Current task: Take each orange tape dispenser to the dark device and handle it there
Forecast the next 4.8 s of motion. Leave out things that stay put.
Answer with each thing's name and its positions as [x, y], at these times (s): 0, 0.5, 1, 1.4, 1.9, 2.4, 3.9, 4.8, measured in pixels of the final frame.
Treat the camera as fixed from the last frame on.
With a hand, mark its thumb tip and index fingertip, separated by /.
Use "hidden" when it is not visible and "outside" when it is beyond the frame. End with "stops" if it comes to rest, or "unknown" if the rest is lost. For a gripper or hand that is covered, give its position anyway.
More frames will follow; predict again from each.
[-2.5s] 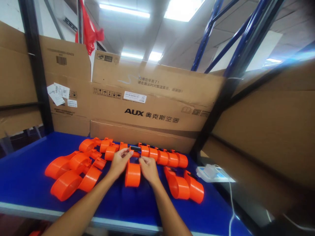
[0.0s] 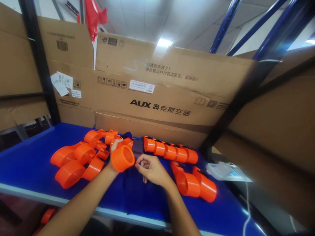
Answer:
orange tape dispenser: [123, 156] [123, 157] [122, 157] [128, 161] [138, 170] [140, 174] [139, 172] [134, 176]
blue plastic film strip: [135, 184] [133, 191] hidden hidden hidden hidden hidden hidden
left hand: [124, 138]/[126, 143] [126, 139]/[128, 142] [125, 138]/[129, 143] [131, 141]/[134, 143] [141, 149]/[140, 144] [141, 147]/[141, 145] [140, 147]/[141, 146] [138, 145]/[137, 147]
right hand: [136, 164]/[136, 166] [142, 162]/[140, 160] [130, 214]/[132, 179] [147, 180]/[146, 163] [144, 150]/[146, 139] [147, 153]/[145, 145] [146, 157]/[143, 145] [157, 148]/[154, 153]

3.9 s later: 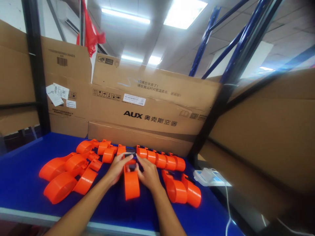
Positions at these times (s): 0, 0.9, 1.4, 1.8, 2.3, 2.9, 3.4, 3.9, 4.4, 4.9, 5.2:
orange tape dispenser: [131, 182] [126, 185] [125, 183] [126, 185] [130, 183] [112, 168] [117, 173] [123, 178] [133, 189] [132, 187] [129, 184]
left hand: [133, 156]/[133, 155] [131, 154]/[129, 156] [130, 153]/[129, 154] [132, 154]/[132, 156] [135, 158]/[135, 156] [121, 145]/[123, 152] [122, 149]/[125, 157] [128, 153]/[129, 153] [136, 163]/[136, 157] [136, 161]/[136, 155] [134, 158]/[135, 152]
right hand: [138, 165]/[135, 154] [148, 157]/[145, 161] [148, 165]/[148, 167] [146, 161]/[143, 160] [139, 161]/[137, 155] [137, 172]/[135, 170] [133, 178]/[132, 173] [139, 162]/[137, 164] [141, 158]/[140, 158] [143, 157]/[141, 156] [144, 157]/[143, 156]

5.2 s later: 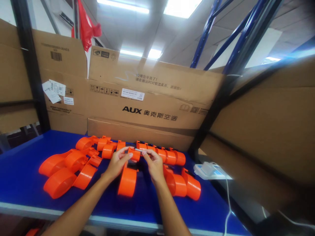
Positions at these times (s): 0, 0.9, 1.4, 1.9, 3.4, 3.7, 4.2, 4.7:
orange tape dispenser: [128, 178] [99, 159] [92, 166] [118, 158] [89, 176] [91, 174] [89, 169] [89, 169]
left hand: [133, 153]/[134, 147] [101, 143]/[108, 146] [97, 141]/[106, 136] [113, 140]/[114, 139] [85, 185]/[101, 165] [86, 183]/[102, 164] [122, 188]/[123, 161] [126, 172]/[120, 161]
right hand: [143, 152]/[142, 151] [145, 152]/[144, 152] [119, 164]/[118, 163] [129, 152]/[124, 147] [142, 150]/[134, 152] [142, 149]/[134, 153] [143, 149]/[135, 153] [147, 148]/[139, 152]

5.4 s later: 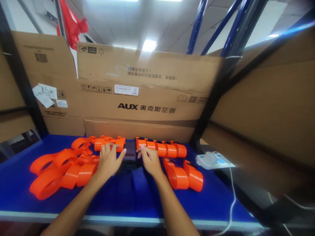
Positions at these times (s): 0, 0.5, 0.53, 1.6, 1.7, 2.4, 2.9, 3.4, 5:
orange tape dispenser: [177, 176] [177, 176] [177, 176] [172, 175] [173, 171] [123, 154] [128, 167] [126, 170] [109, 164]
left hand: [125, 150]/[120, 146] [126, 147]/[127, 149] [126, 146]/[127, 149] [124, 146]/[126, 150] [126, 147]/[127, 150] [121, 146]/[123, 144] [127, 148]/[128, 145] [127, 149]/[127, 144] [112, 139]/[121, 145]
right hand: [142, 146]/[138, 156] [154, 146]/[154, 143] [156, 146]/[157, 143] [173, 162]/[177, 162] [173, 157]/[178, 158] [128, 143]/[129, 143] [135, 149]/[136, 154] [134, 152]/[135, 157] [139, 149]/[139, 146]

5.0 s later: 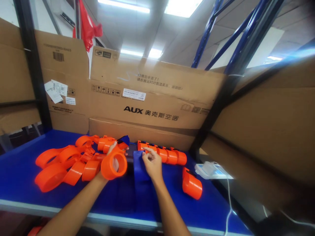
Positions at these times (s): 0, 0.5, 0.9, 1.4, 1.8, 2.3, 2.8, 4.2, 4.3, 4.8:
orange tape dispenser: [114, 163] [119, 168] [124, 173] [130, 179] [131, 179] [131, 180] [130, 180] [129, 179] [129, 178] [129, 182]
blue plastic film strip: [140, 167] [131, 176] [127, 189] hidden hidden hidden hidden hidden hidden hidden
right hand: [143, 152]/[142, 149] [132, 162]/[134, 158] [130, 164]/[131, 170] [137, 157]/[139, 147] [139, 158]/[140, 147] [139, 158]/[137, 152] [138, 158]/[137, 150] [139, 162]/[136, 149] [138, 161]/[137, 149] [138, 160]/[136, 154]

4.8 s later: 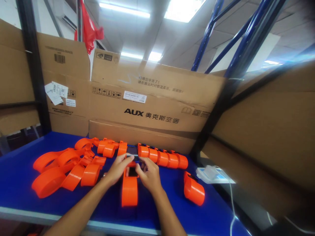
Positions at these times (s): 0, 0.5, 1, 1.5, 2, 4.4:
orange tape dispenser: [129, 187] [129, 188] [118, 185] [122, 180] [123, 181] [118, 177]
left hand: [134, 156]/[134, 161] [134, 156]/[135, 161] [129, 151]/[133, 161] [128, 150]/[130, 157] [128, 151]/[131, 157] [122, 146]/[127, 153]
right hand: [138, 164]/[137, 158] [138, 163]/[137, 161] [153, 156]/[148, 160] [152, 161]/[151, 162] [151, 163]/[148, 164] [139, 159]/[136, 157]

